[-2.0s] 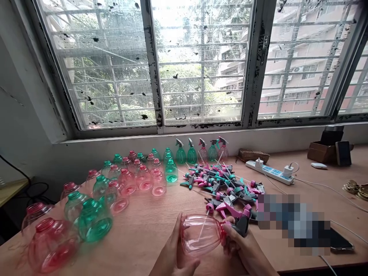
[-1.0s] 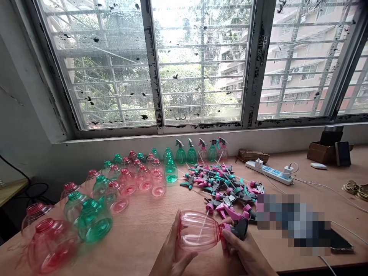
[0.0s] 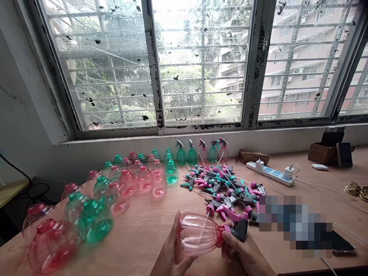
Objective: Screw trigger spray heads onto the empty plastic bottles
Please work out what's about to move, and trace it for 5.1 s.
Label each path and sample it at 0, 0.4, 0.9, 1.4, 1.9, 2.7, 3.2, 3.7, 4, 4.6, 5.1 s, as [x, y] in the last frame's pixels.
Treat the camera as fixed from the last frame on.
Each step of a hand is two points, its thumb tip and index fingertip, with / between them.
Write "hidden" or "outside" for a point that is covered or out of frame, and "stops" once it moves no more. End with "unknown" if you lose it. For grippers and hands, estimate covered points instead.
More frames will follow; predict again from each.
pink plastic bottle: [198, 234] [197, 234] [199, 233] [198, 232] [197, 233] [198, 230] [198, 227] [199, 225] [199, 226] [198, 228] [200, 230]
left hand: [194, 255]/[179, 213] [191, 252]/[180, 214] [192, 254]/[179, 214] [192, 253]/[179, 214] [190, 252]/[179, 215] [191, 250]/[179, 214] [188, 245]/[181, 214] [186, 240]/[183, 217] [185, 237]/[185, 218] [183, 237]/[184, 228] [186, 249]/[175, 213]

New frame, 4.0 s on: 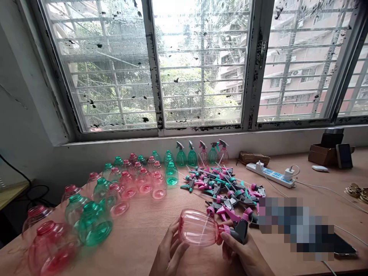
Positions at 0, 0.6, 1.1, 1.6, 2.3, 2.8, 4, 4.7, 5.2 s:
left hand: [185, 240]/[185, 220] [184, 239]/[185, 230] [187, 252]/[175, 215] [190, 255]/[180, 216] [191, 258]/[180, 215] [191, 258]/[177, 215] [195, 260]/[182, 216] [193, 258]/[178, 216] [193, 258]/[180, 216]

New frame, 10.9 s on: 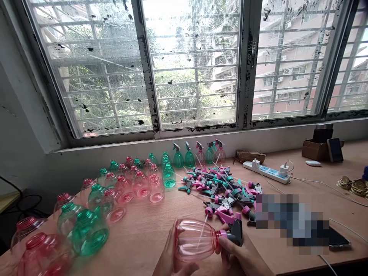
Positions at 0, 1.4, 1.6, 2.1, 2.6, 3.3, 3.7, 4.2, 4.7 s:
left hand: [191, 264]/[179, 220] [188, 258]/[178, 220] [188, 255]/[178, 220] [189, 257]/[178, 220] [187, 257]/[178, 221] [190, 262]/[178, 221] stops

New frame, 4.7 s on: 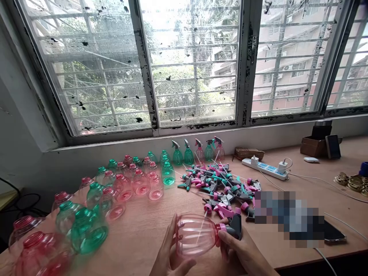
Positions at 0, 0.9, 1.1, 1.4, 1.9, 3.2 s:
left hand: [188, 257]/[177, 217] [189, 262]/[177, 216] [189, 259]/[176, 216] [188, 263]/[179, 216] [189, 264]/[176, 216] [191, 266]/[179, 219]
right hand: [219, 229]/[216, 231] [218, 230]/[217, 236] [219, 229]/[217, 234] [218, 230]/[218, 231] [219, 226]/[220, 235] [222, 222]/[224, 248]

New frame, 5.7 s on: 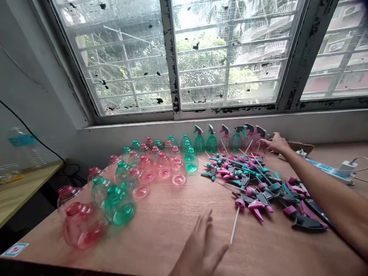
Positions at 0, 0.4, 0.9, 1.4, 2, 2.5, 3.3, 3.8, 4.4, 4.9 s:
pink plastic bottle: [178, 173] [177, 167] [201, 209] [201, 213] [203, 213] [209, 219] [222, 225] [223, 235] [227, 232] [231, 231]
pink and grey spray head: hidden hidden hidden hidden outside [300, 236] [267, 227] [271, 233] [281, 240] [283, 237]
left hand: [221, 245]/[212, 208] [190, 171]/[181, 155] [203, 214]/[197, 190] [206, 220]/[190, 201] [202, 222]/[197, 199] [204, 228]/[207, 205] [220, 244]/[213, 206] [221, 255]/[202, 202] [220, 250]/[202, 202] [221, 253]/[202, 202]

